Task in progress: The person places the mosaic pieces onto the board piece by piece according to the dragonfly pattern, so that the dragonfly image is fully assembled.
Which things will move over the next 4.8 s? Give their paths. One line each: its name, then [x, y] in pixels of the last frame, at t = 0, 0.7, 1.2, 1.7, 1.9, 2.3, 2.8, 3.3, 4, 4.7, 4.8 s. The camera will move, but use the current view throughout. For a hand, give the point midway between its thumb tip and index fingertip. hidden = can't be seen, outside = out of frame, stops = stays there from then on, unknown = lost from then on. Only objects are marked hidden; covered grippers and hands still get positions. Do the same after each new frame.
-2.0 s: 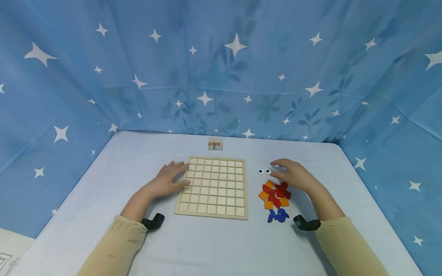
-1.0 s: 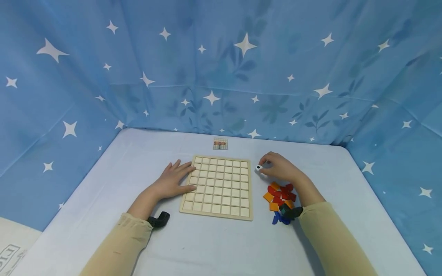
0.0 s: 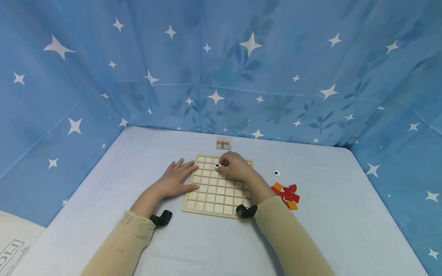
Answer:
white eye tile: [276, 173] [276, 173] [276, 173] [276, 173] [276, 173] [276, 173] [277, 172] [276, 173] [261, 163] [227, 164] [226, 165]
right hand: [221, 168] [219, 167] [218, 167] [236, 160] [258, 160] [281, 170] [280, 175] [279, 175] [263, 166] [229, 166] [228, 166]

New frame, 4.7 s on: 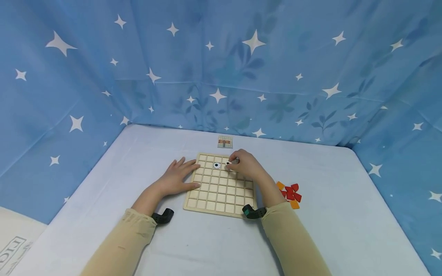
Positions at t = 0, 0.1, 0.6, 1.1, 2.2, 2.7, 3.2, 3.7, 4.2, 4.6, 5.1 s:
red quarter-circle tile: [276, 190] [276, 190] [276, 190] [276, 190] [276, 190] [276, 190] [274, 184] [271, 181] [247, 169] [225, 169] [217, 172]
right hand: [231, 165] [229, 165] [227, 166] [227, 167] [276, 170] [279, 187] [279, 185] [277, 182] [252, 171] [229, 171] [220, 173]

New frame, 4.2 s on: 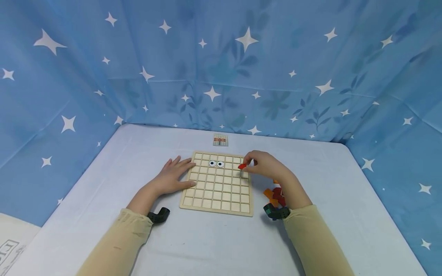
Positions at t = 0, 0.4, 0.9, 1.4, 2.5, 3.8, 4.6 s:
red quarter-circle tile: [242, 166] [220, 167] [213, 170] stops
right hand: [247, 168] [225, 169] [216, 172] [215, 171] [253, 164] [291, 180] [292, 179]

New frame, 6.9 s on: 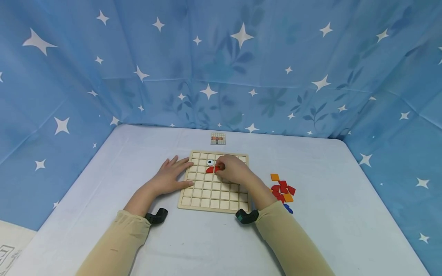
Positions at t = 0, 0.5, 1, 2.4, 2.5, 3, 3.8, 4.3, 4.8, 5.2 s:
red quarter-circle tile: [283, 184] [283, 184] hidden [283, 178] [283, 178] [281, 171] [236, 167] [212, 173] [209, 175] [209, 175]
right hand: [219, 171] [218, 171] [238, 163] [288, 181] [288, 181] [286, 175] [240, 170] [215, 176] stops

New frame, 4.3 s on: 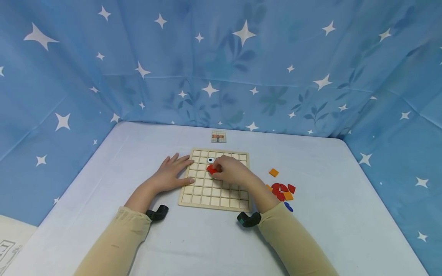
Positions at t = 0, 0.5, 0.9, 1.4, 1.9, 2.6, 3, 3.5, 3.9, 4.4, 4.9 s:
red quarter-circle tile: [291, 189] [291, 189] [291, 189] [291, 189] [291, 188] [291, 188] [290, 186] [290, 183] [289, 181] [287, 178] [267, 171]
right hand: [216, 174] [212, 175] [213, 175] [216, 173] [250, 165] [293, 187] [294, 188] [293, 184] [292, 184] [291, 180] [271, 174]

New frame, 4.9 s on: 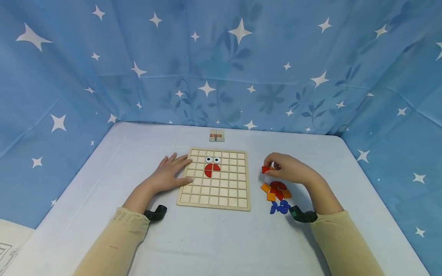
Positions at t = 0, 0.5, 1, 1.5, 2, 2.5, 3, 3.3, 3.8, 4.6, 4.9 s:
red quarter-circle tile: [265, 169] [233, 171] [218, 172] [216, 174] stops
orange square tile: [272, 171] [272, 171] [272, 171] [272, 171] [272, 171] [272, 171] [272, 171] [272, 170] [271, 170] [252, 163] [233, 161]
right hand: [269, 172] [236, 173] [220, 174] [218, 175] [218, 175] [234, 163] [268, 163] [275, 170] [275, 172] [255, 164] [236, 162]

